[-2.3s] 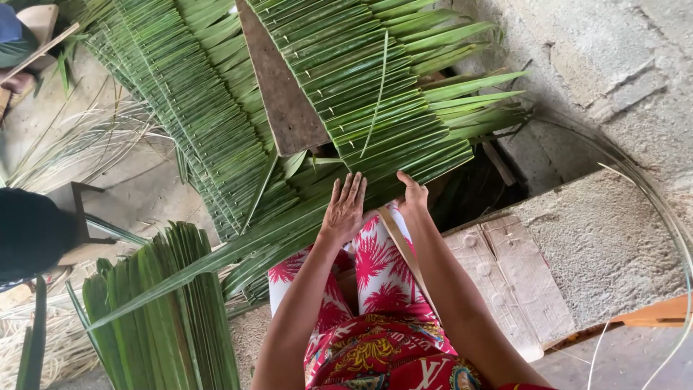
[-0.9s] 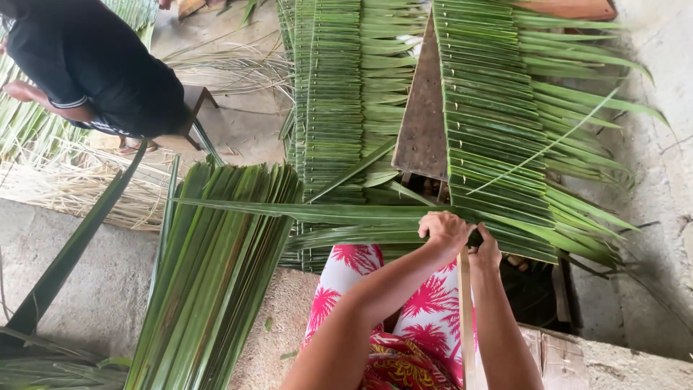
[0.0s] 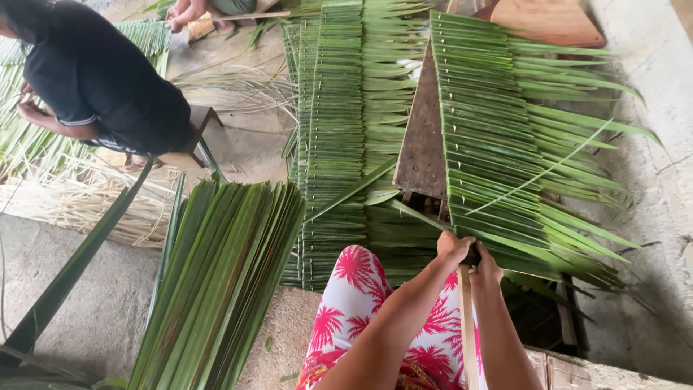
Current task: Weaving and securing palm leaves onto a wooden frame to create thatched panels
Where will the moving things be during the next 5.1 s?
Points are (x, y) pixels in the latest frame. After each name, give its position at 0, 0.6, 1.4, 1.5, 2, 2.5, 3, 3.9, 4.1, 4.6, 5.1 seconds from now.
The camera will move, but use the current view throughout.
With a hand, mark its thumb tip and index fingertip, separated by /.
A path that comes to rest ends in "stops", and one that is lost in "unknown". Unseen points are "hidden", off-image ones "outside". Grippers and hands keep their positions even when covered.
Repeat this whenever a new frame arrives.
palm thatch panel on a wooden slat: (493, 130) (493, 130) (493, 130) (493, 130) (493, 130) (493, 130) (483, 129) (489, 155) stops
long green palm leaves: (509, 255) (513, 269) (504, 259) (505, 257) (503, 261) (508, 265) (505, 261) (496, 255) stops
left hand: (475, 240)/(465, 239) (466, 240)/(458, 241) (465, 239)/(458, 241) (465, 238)/(457, 240) (463, 237)/(456, 238) (453, 222)/(453, 238) (451, 228)/(452, 241) (438, 250)/(465, 266) (438, 251)/(455, 260) (438, 249)/(452, 261) (452, 223)/(439, 228)
right hand: (477, 238)/(478, 252) (519, 251)/(498, 265) (510, 243)/(497, 260) (508, 242)/(498, 260) (498, 253)/(498, 265) (501, 256)/(503, 268) (503, 246)/(505, 267) (498, 244)/(503, 268) (498, 245)/(503, 267) (498, 245)/(506, 265) (501, 241)/(509, 266)

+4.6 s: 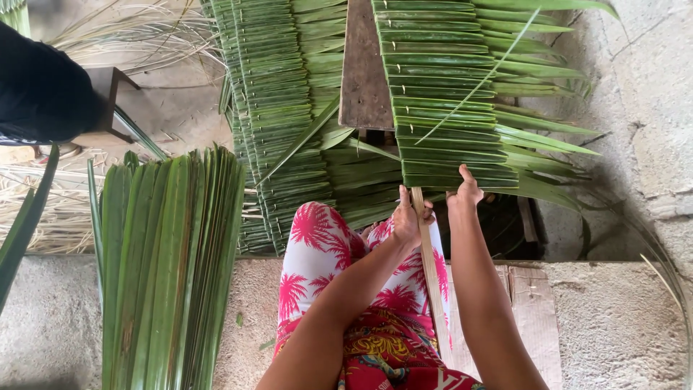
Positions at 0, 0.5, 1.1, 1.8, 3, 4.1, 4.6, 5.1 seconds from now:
palm thatch panel on a wooden slat: (441, 70) (445, 74) (450, 59) (454, 62) (454, 63) (457, 70) (449, 69) (458, 58)
long green palm leaves: (460, 177) (463, 176) (463, 178) (463, 175) (461, 173) (462, 177) (460, 173) (472, 167)
thin pale green stitching strip: (485, 80) (485, 80) (485, 80) (485, 80) (433, 126) (423, 164) (435, 163) (448, 135)
left hand: (401, 186)/(417, 195) (413, 154)/(401, 161) (426, 158)/(399, 161) (422, 160)/(410, 164) (419, 140)/(416, 138) (423, 159)/(417, 154) (425, 155)/(418, 156) (420, 153)/(425, 154)
right hand: (462, 167)/(473, 184) (464, 163)/(475, 186) (462, 167)/(466, 183) (445, 153)/(441, 171) (442, 153)/(443, 181) (437, 157)/(439, 175) (439, 160)/(436, 173) (448, 144)/(445, 151)

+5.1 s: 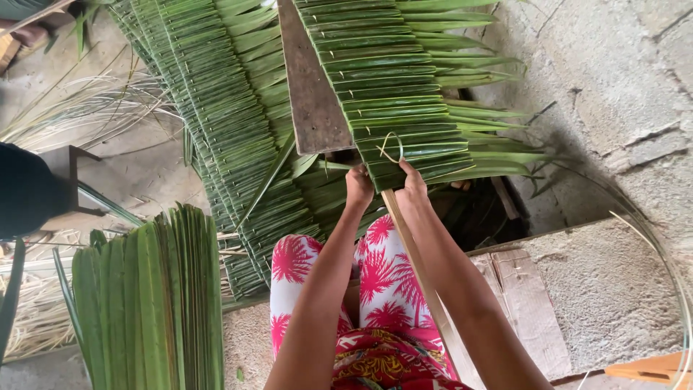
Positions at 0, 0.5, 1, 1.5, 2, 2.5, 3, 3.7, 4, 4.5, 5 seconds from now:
palm thatch panel on a wooden slat: (381, 76) (378, 71) (381, 75) (378, 73) (377, 73) (373, 72) (371, 74) (367, 66) (367, 69) (361, 66) (351, 60)
thin pale green stitching strip: (393, 146) (383, 152) (383, 155) (382, 156) (383, 156) (382, 161) (383, 166) (386, 213) (388, 212) (390, 210) (389, 117)
left hand: (375, 168)/(379, 167) (352, 182)/(355, 174) (373, 184)/(377, 186) (378, 185)/(378, 191) (381, 182)/(380, 183) (388, 175)/(385, 177) (394, 160)/(405, 163) (419, 232)/(423, 230) (423, 236)/(427, 237) (430, 237)/(431, 237) (408, 236)/(394, 213)
right hand: (394, 155)/(394, 162) (394, 156)/(394, 163) (394, 157)/(392, 162) (391, 156)/(392, 164) (391, 156)/(394, 166) (396, 160)/(397, 173) (393, 159)/(401, 179) (380, 160)/(400, 179) (383, 164)/(398, 181) (378, 160)/(394, 178) (370, 159)/(383, 166)

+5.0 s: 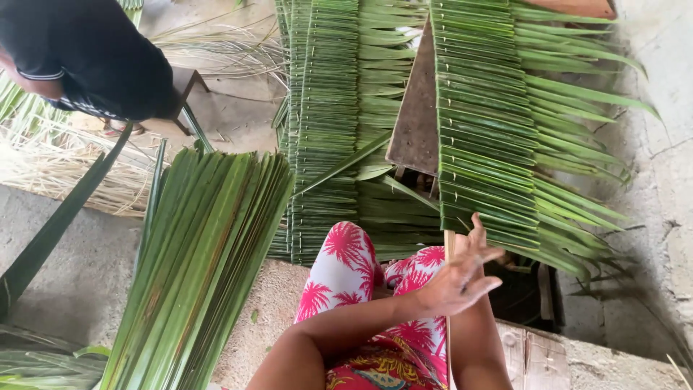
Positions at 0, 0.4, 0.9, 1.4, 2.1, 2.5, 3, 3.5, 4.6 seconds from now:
palm thatch panel on a wooden slat: (484, 108) (473, 100) (464, 103) (461, 97) (463, 81) (460, 88) (459, 88) (464, 92) (457, 87)
left hand: (498, 277)/(500, 251) (363, 249)/(348, 222) (356, 243)/(346, 225) (357, 240)/(350, 231) (355, 231)/(351, 224) (356, 232)/(352, 227) (357, 237)/(352, 229) (326, 230)/(328, 228) (211, 274)/(198, 271)
right hand: (457, 198)/(463, 210) (475, 197)/(463, 215) (468, 204)/(461, 223) (463, 202)/(449, 215) (466, 181)/(438, 194) (445, 210)/(439, 220) (439, 220)/(432, 220) (442, 234)/(436, 232) (450, 235)/(440, 236)

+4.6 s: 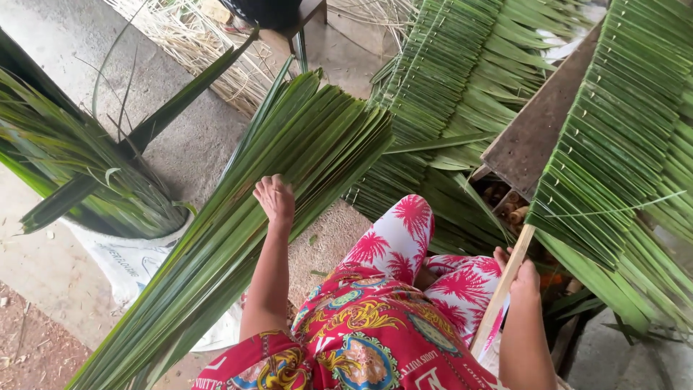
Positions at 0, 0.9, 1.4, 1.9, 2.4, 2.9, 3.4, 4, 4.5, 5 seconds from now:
palm thatch panel on a wooden slat: (628, 108) (611, 121) (585, 145) (573, 153) (580, 151) (602, 162) stops
long green palm leaves: hidden hidden (265, 185) (249, 164) (250, 159) (287, 155) (385, 208) (375, 222) (373, 228) (373, 233)
left hand: (288, 186)/(280, 178) (297, 188)/(286, 178) (296, 188)/(290, 181) (272, 137)/(259, 141) (262, 142)/(258, 144) (307, 122)/(301, 126) (401, 226)/(385, 214) (369, 211)/(367, 211) (362, 217)/(359, 217) (368, 222)/(364, 221)
right hand: (521, 252)/(509, 249) (528, 252)/(520, 251) (525, 251)/(516, 249) (520, 251)/(511, 249) (523, 252)/(513, 251) (538, 233)/(543, 226) (428, 200)/(413, 199) (414, 213)/(414, 211) (415, 212)/(413, 213) (421, 208)/(414, 216)

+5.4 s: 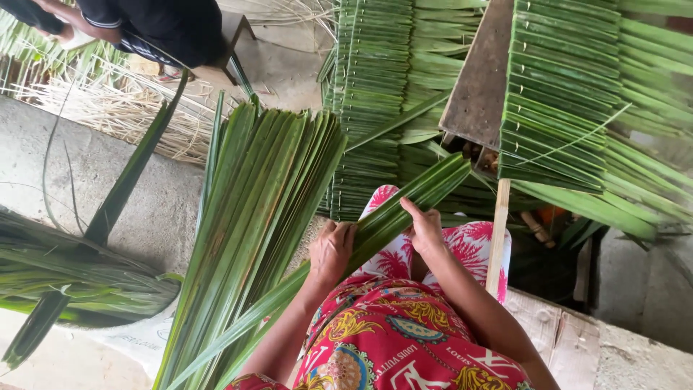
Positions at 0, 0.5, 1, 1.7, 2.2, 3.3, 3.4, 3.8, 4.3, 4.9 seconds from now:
long green palm leaves: (357, 241) (392, 206) (439, 168) (447, 188) (449, 187) (443, 191) (446, 196) (534, 206) (540, 209) (541, 211)
left hand: (355, 229)/(352, 230) (411, 224)/(408, 201) (452, 234)/(454, 215) (479, 210)/(496, 185) (478, 209)/(495, 186) (491, 198)/(470, 185) (492, 197)/(470, 187) (495, 192)/(481, 194) stops
right hand: (400, 200)/(405, 206) (470, 201)/(480, 197) (547, 202)/(541, 209) (528, 203)/(523, 212) (511, 196)/(500, 206) (499, 193)/(499, 201) (503, 193)/(503, 201) (502, 190)/(500, 202) (528, 202)/(495, 227) (543, 197)/(541, 221)

